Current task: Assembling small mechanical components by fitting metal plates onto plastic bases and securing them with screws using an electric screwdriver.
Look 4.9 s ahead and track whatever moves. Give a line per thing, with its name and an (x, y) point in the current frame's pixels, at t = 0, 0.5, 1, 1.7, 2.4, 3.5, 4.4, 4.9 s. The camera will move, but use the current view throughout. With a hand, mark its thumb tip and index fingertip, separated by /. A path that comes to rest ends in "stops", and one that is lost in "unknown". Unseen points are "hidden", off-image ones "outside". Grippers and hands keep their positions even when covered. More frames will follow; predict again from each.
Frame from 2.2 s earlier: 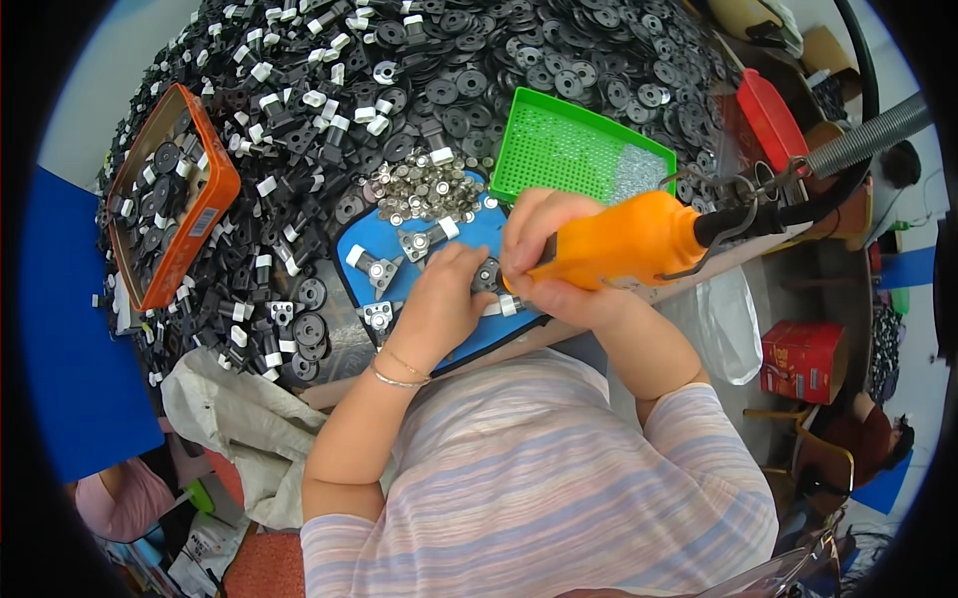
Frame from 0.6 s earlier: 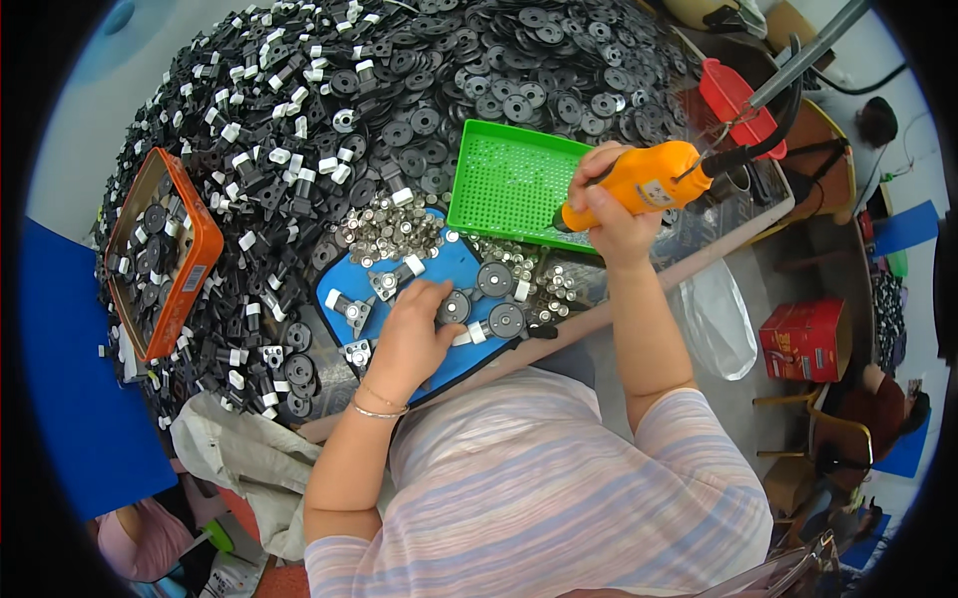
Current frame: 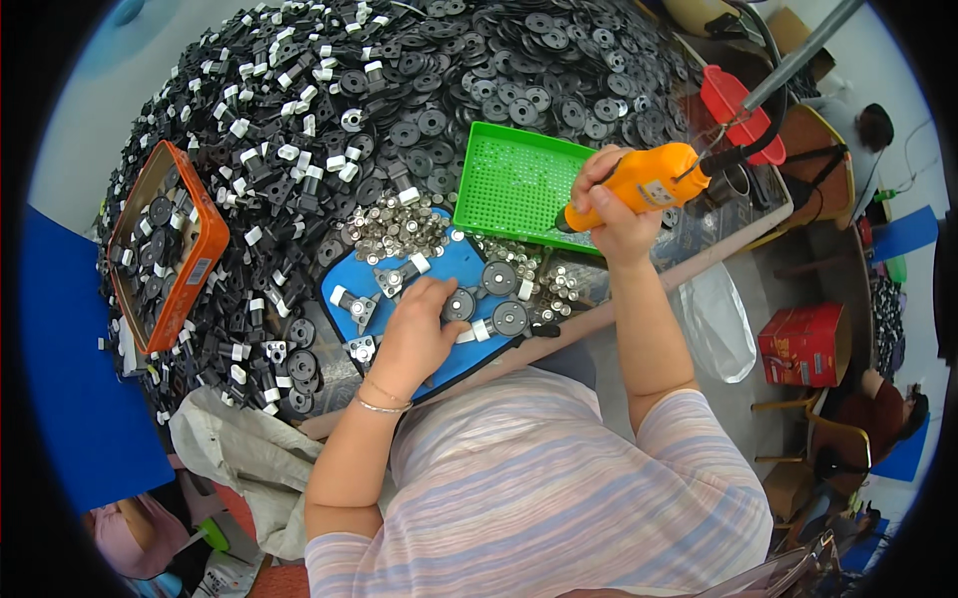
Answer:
orange electric screwdriver: (636, 187) (566, 241) (525, 251) (550, 229) (659, 224) (683, 231) (669, 232) (672, 243)
black round disc: hidden hidden hidden hidden hidden hidden (414, 191) (397, 202)
black plastic base with white tip and metal plate: (398, 275) (398, 275) (398, 275) (398, 275) (418, 279) stops
left hand: (461, 327)/(454, 285) (465, 326)/(458, 284) (470, 326)/(465, 292) (467, 328)/(460, 285) (411, 288)/(406, 256) (414, 180)/(408, 164) (403, 183)/(417, 181) (405, 223)/(389, 194)
right hand: (588, 192)/(599, 173) (500, 287)/(495, 245) (449, 297)/(449, 266) (490, 288)/(479, 243) (636, 241)/(626, 202) (663, 245)/(656, 210) (653, 249)/(645, 213) (651, 260)/(647, 223)

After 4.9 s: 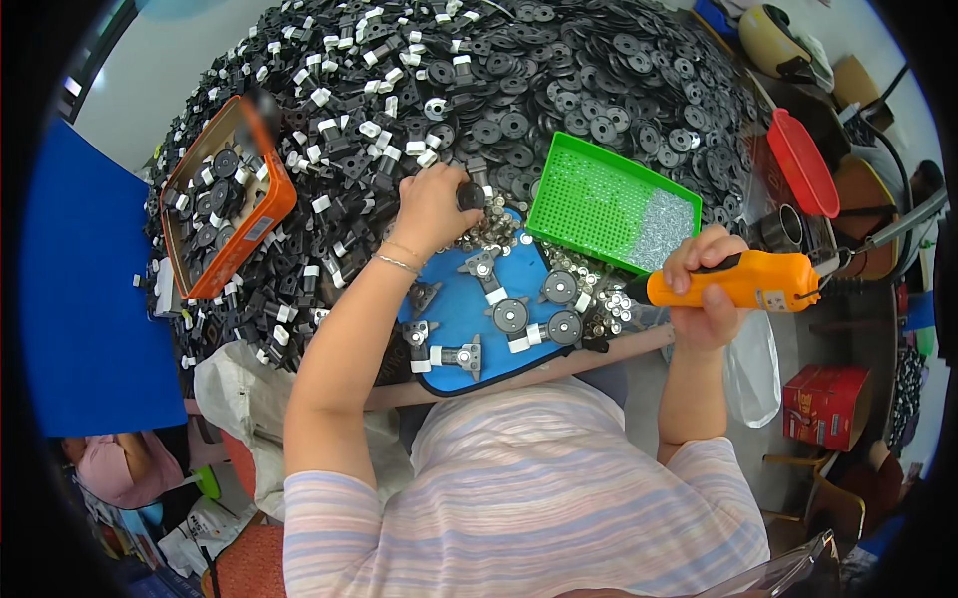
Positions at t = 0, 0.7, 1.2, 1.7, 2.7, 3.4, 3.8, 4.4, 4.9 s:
orange electric screwdriver: (730, 281) (727, 279) (745, 268) (708, 175) (701, 178) (555, 192) (593, 187) (700, 166) (695, 163)
black round disc: (470, 196) (481, 266) (486, 268) stops
black plastic base with white tip and metal plate: (484, 271) (490, 282) (493, 284) stops
left hand: (475, 218)/(463, 187) (491, 284)/(476, 252) (494, 286)/(474, 260) (495, 290)/(480, 255) stops
right hand: (710, 293)/(711, 258) (708, 295)/(703, 253) (729, 280)/(725, 235) (673, 164)/(684, 148) (661, 181)/(657, 157) (491, 227)/(496, 202) (548, 239)/(537, 207) (665, 154)/(679, 141) (656, 155)/(668, 140)

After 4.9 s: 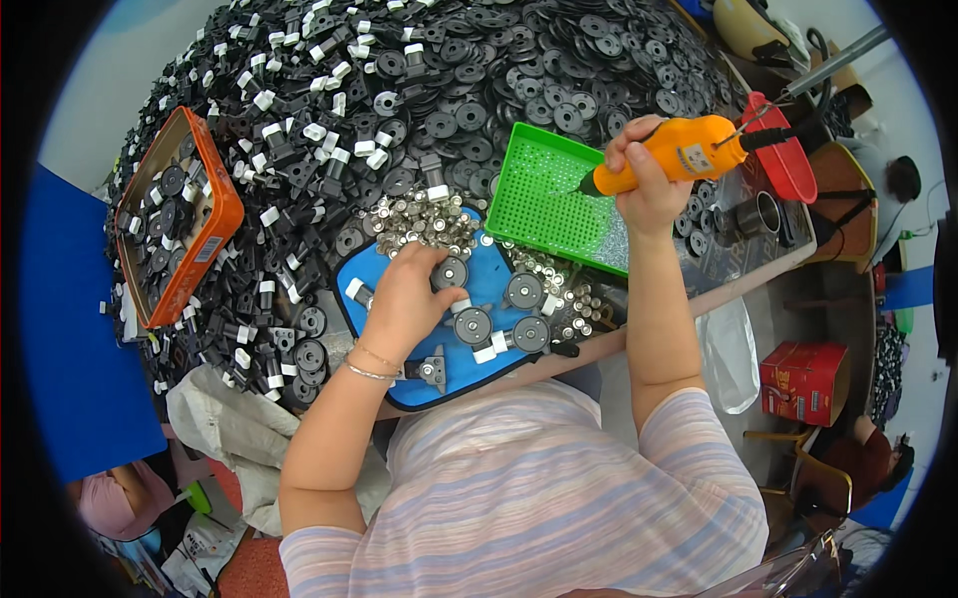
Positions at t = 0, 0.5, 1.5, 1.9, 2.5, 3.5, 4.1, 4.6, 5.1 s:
orange electric screwdriver: (669, 155) (639, 198) (636, 153) (656, 149) (651, 141) (506, 234) (616, 232) (716, 237) (710, 247)
left hand: (459, 295)/(444, 260) (461, 295)/(447, 258) (462, 292)/(448, 257) (459, 295)/(444, 259) (459, 295)/(443, 259) (463, 289)/(455, 255) (467, 291)/(448, 255) (438, 157)/(440, 152) (371, 249)/(383, 235)
right hand: (625, 147)/(639, 130) (586, 214)/(578, 175) (571, 164)/(581, 133) (613, 139)/(623, 124) (608, 133)/(617, 119) (438, 282)/(442, 254) (575, 303)/(552, 253) (700, 249)/(693, 211) (702, 261)/(690, 217)

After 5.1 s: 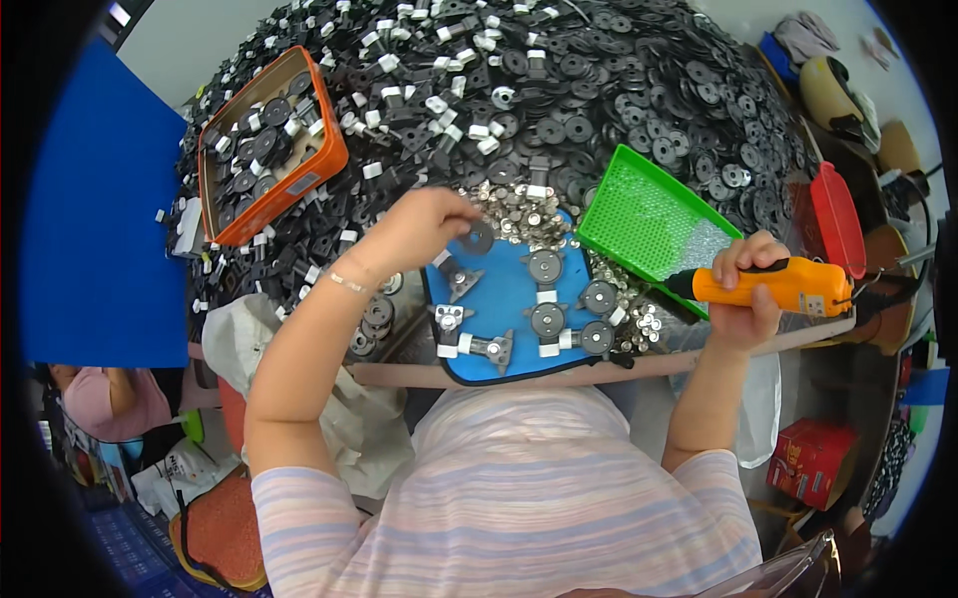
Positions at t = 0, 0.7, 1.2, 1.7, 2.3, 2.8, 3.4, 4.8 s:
orange electric screwdriver: (769, 286) (742, 285) (740, 291) (748, 293) (744, 202) (739, 198) (739, 192) (730, 183)
black round disc: (476, 236) (453, 277) (462, 277) (463, 277) (498, 279) (508, 280) stops
left hand: (464, 226)/(476, 217) (459, 298)/(448, 262) (452, 295)/(466, 258) (458, 296)/(467, 260) (501, 297)/(491, 264) (513, 304)/(507, 263) stops
right hand: (761, 297)/(757, 257) (735, 296)/(731, 253) (733, 304)/(728, 262) (742, 303)/(738, 261) (710, 179)/(730, 171) (708, 180)/(719, 170) (711, 176)/(721, 165) (697, 165)/(707, 150)

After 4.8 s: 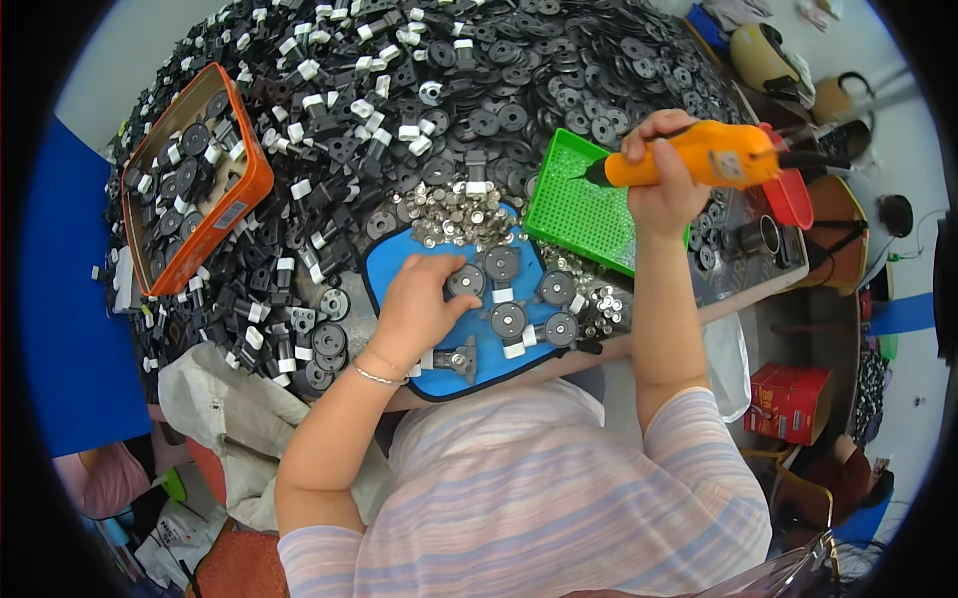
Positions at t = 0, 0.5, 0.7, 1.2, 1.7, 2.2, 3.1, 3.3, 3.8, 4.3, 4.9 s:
orange electric screwdriver: (689, 158) (657, 138) (656, 136) (668, 190) (534, 220) (604, 193) (647, 131) (647, 130) (686, 144) (579, 236) (561, 237)
right hand: (653, 143)/(662, 127) (616, 126)/(626, 113) (615, 123)/(628, 112) (647, 198)/(628, 163) (457, 269)/(460, 240) (539, 236)/(535, 193) (609, 116)/(619, 105) (609, 115)/(618, 105) (654, 130)/(655, 111) (502, 282)/(505, 250) (499, 306)/(491, 267)

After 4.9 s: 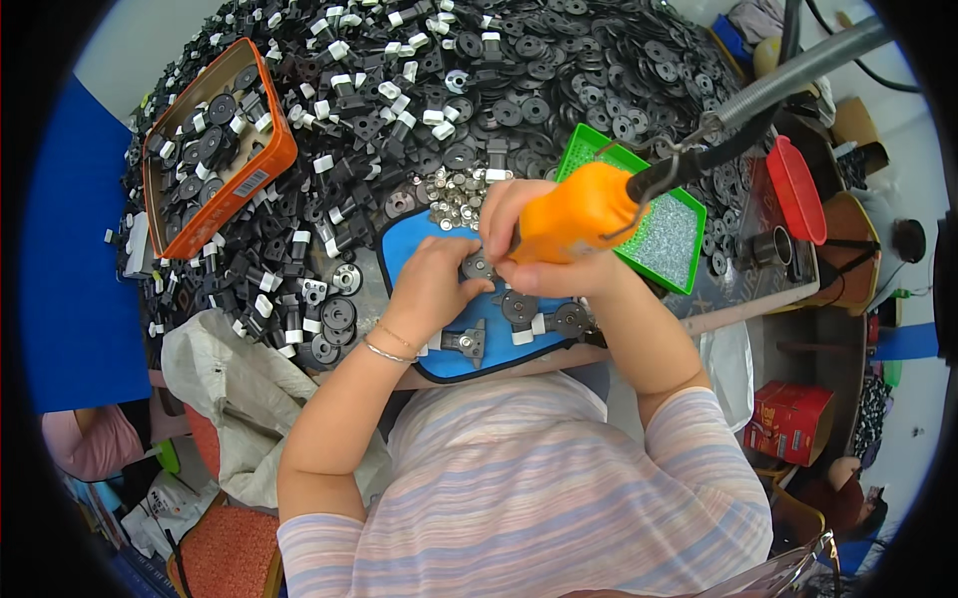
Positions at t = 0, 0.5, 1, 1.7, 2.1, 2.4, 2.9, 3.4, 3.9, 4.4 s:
orange electric screwdriver: (576, 218) (698, 148) (684, 139) (693, 205) (617, 268) (663, 269) (676, 283) (678, 287) (653, 282) (637, 282)
black round disc: hidden hidden hidden (398, 202) (398, 202) (398, 202) (403, 199) (408, 195) (421, 234) (413, 300)
left hand: (484, 287)/(475, 249) (481, 287)/(469, 247) (480, 290)/(468, 249) (447, 307)/(437, 266) (402, 320)/(386, 283) (376, 250)/(363, 223) (402, 204)/(410, 197) (389, 203)/(398, 196) (420, 255)/(412, 224) (397, 315)/(426, 278)
right hand: (511, 281)/(506, 244) (662, 129)/(675, 121) (648, 120)/(659, 113) (687, 212)/(666, 177) (568, 297)/(557, 248) (653, 287)/(636, 240) (662, 302)/(649, 257) (666, 308)/(650, 262) (644, 306)/(629, 260) (627, 309)/(609, 259)

